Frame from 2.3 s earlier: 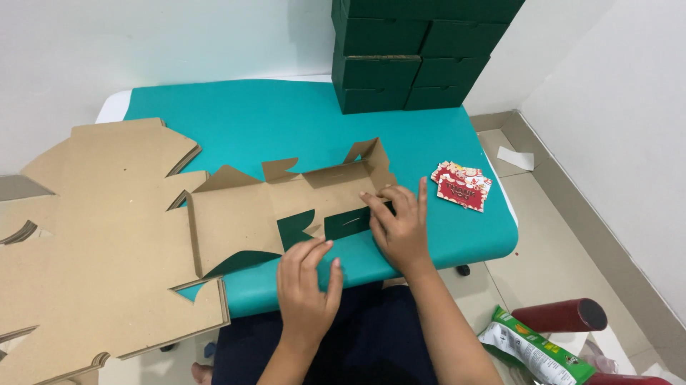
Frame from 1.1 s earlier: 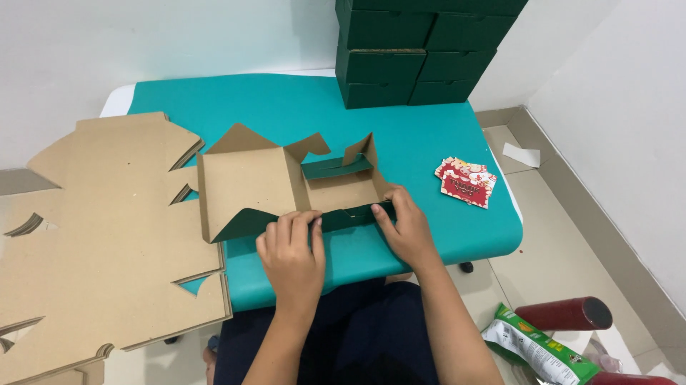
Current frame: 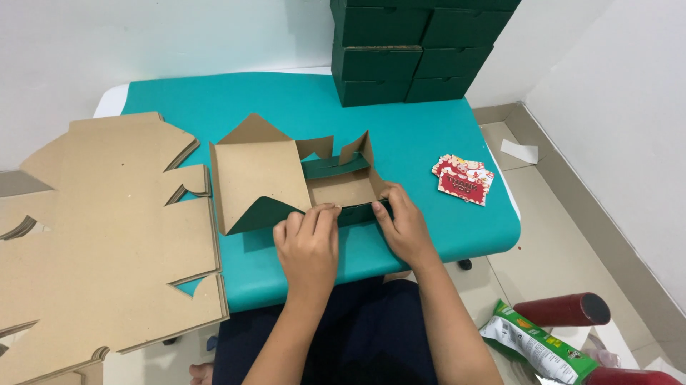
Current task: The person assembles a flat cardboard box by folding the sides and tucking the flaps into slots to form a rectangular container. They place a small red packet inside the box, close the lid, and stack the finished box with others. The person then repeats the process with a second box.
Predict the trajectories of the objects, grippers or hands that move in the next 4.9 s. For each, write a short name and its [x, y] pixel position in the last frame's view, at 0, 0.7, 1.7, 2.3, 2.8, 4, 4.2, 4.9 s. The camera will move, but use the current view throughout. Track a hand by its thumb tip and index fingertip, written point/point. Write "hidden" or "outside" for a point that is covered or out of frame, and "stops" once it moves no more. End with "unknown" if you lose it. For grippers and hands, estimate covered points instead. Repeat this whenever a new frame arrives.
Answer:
green cardboard gift box: [302, 182] [305, 177] [309, 171] [325, 174] [331, 163] [348, 164] [348, 165] [342, 166]
left hand: [330, 212]/[338, 211] [339, 215]/[338, 211] [331, 241]/[326, 212] [282, 236]/[289, 243] [332, 240]/[311, 202] [321, 233]/[326, 214] [323, 235]/[328, 214] [337, 240]/[333, 211]
right hand: [375, 197]/[378, 201] [407, 197]/[414, 160] [380, 202]/[371, 209] [372, 215]/[364, 192] [371, 215]/[368, 197] [373, 209]/[378, 203] [371, 210]/[375, 200] [358, 208]/[348, 210]

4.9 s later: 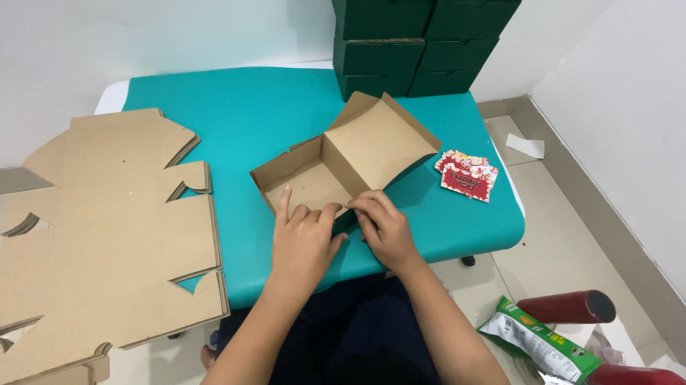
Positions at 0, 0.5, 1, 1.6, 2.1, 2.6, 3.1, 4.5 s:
green cardboard gift box: [343, 163] [344, 163] [346, 167] [322, 177] stops
red thank-you card: [467, 182] [467, 182] [467, 182] [467, 182] [467, 182] [467, 182] [472, 176] [259, 131]
left hand: [338, 238]/[334, 209] [345, 232]/[327, 174] [358, 246]/[330, 177] [291, 246]/[287, 197] [249, 229]/[271, 185] [302, 239]/[301, 203] [288, 239]/[284, 196] [253, 171]/[248, 164]
right hand: [359, 206]/[348, 207] [354, 211]/[342, 205] [362, 217]/[360, 219] [378, 204]/[359, 183] [383, 211]/[354, 190] [375, 216]/[354, 193] [456, 190]/[460, 176] [355, 120]/[350, 137]

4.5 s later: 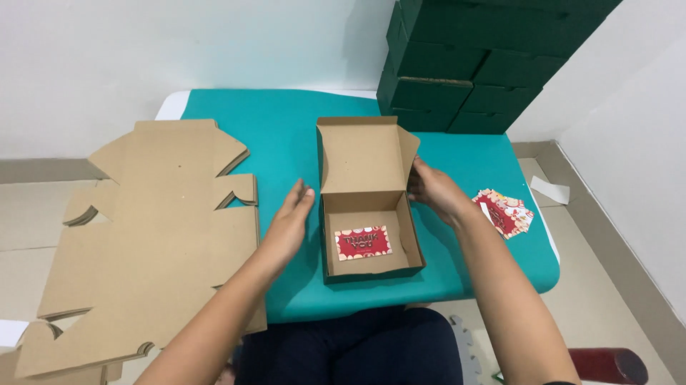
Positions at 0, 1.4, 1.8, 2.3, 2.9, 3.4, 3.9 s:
green cardboard gift box: [367, 201] [336, 160] [334, 148] [340, 158] stops
left hand: [312, 189]/[301, 181] [284, 141]/[286, 131] [281, 131]/[285, 116] [295, 138]/[297, 126] stops
right hand: [410, 151]/[397, 165] [373, 142]/[375, 123] [383, 136]/[375, 123] [381, 141]/[368, 121] [387, 146]/[368, 123] stops

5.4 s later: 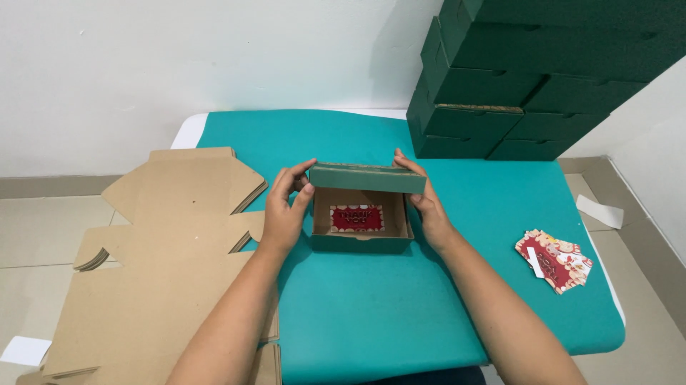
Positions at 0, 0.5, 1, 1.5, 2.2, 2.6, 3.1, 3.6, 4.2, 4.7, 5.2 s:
left hand: [310, 181]/[314, 162] [313, 182]/[314, 163] [312, 181]/[314, 162] [324, 195]/[316, 164] [302, 197]/[312, 172] [297, 196]/[311, 170] [294, 195]/[309, 171] [293, 193]/[309, 168] [303, 195]/[310, 168] [317, 199]/[317, 178] [307, 197]/[318, 164]
right hand: [414, 195]/[394, 160] [413, 194]/[395, 159] [410, 191]/[396, 156] [408, 188]/[403, 165] [408, 200]/[400, 174] [408, 200]/[396, 170] stops

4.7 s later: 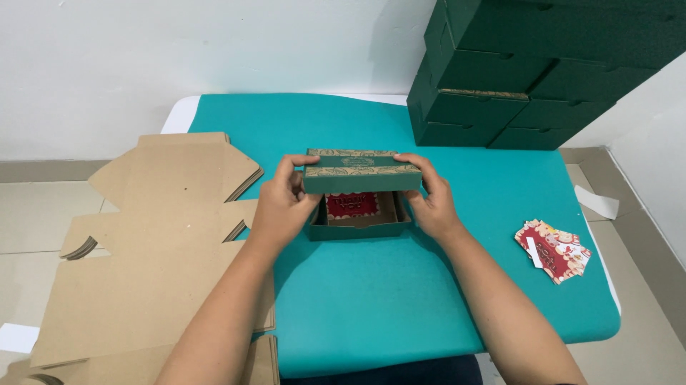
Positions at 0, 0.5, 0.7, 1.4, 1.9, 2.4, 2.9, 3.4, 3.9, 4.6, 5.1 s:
green cardboard gift box: [360, 190] [361, 189] [361, 189] [360, 188] [361, 187] [360, 187] [357, 185] [359, 173] stops
left hand: [315, 187]/[315, 165] [305, 184]/[316, 150] [300, 184]/[313, 147] [303, 185]/[315, 154] [300, 185]/[315, 151] [300, 184]/[317, 150] [302, 184]/[315, 152] [327, 212]/[321, 151] [330, 195]/[325, 163] [339, 211]/[326, 154] [331, 199]/[331, 162]
right hand: [409, 182]/[396, 158] [411, 187]/[398, 156] [409, 186]/[397, 156] [408, 184]/[396, 155] [413, 182]/[400, 152] [408, 180]/[398, 156] [412, 190]/[393, 157] [387, 208]/[382, 155] [388, 192]/[378, 169] [384, 198]/[385, 162] [395, 188]/[383, 170]

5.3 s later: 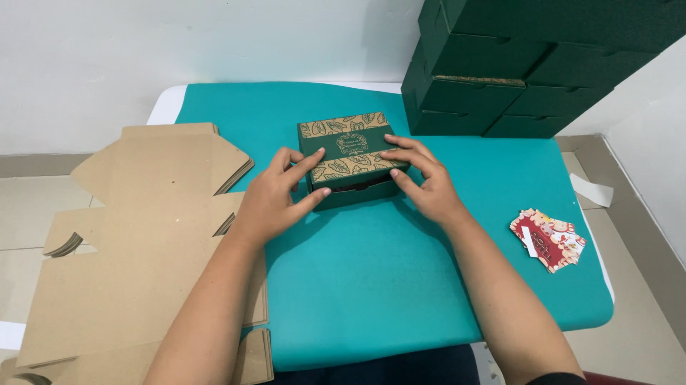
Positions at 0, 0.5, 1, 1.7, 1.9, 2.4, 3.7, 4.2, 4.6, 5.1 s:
green cardboard gift box: [352, 160] [349, 162] [350, 155] outside outside outside hidden hidden hidden hidden
flat brown cardboard box blank: [148, 243] [148, 243] [148, 243] [148, 243] [148, 243] [148, 243] [124, 289] [41, 382] [52, 371] hidden
left hand: [324, 191]/[324, 156] [329, 201]/[333, 172] [324, 194]/[303, 154] outside outside outside [275, 264]/[279, 224] outside/[74, 360] outside/[78, 372] outside
right hand: [395, 170]/[380, 155] [391, 171]/[378, 167] [375, 184]/[384, 141] outside outside outside [346, 233]/[335, 182] outside/[219, 355] [221, 371]/[215, 362] outside

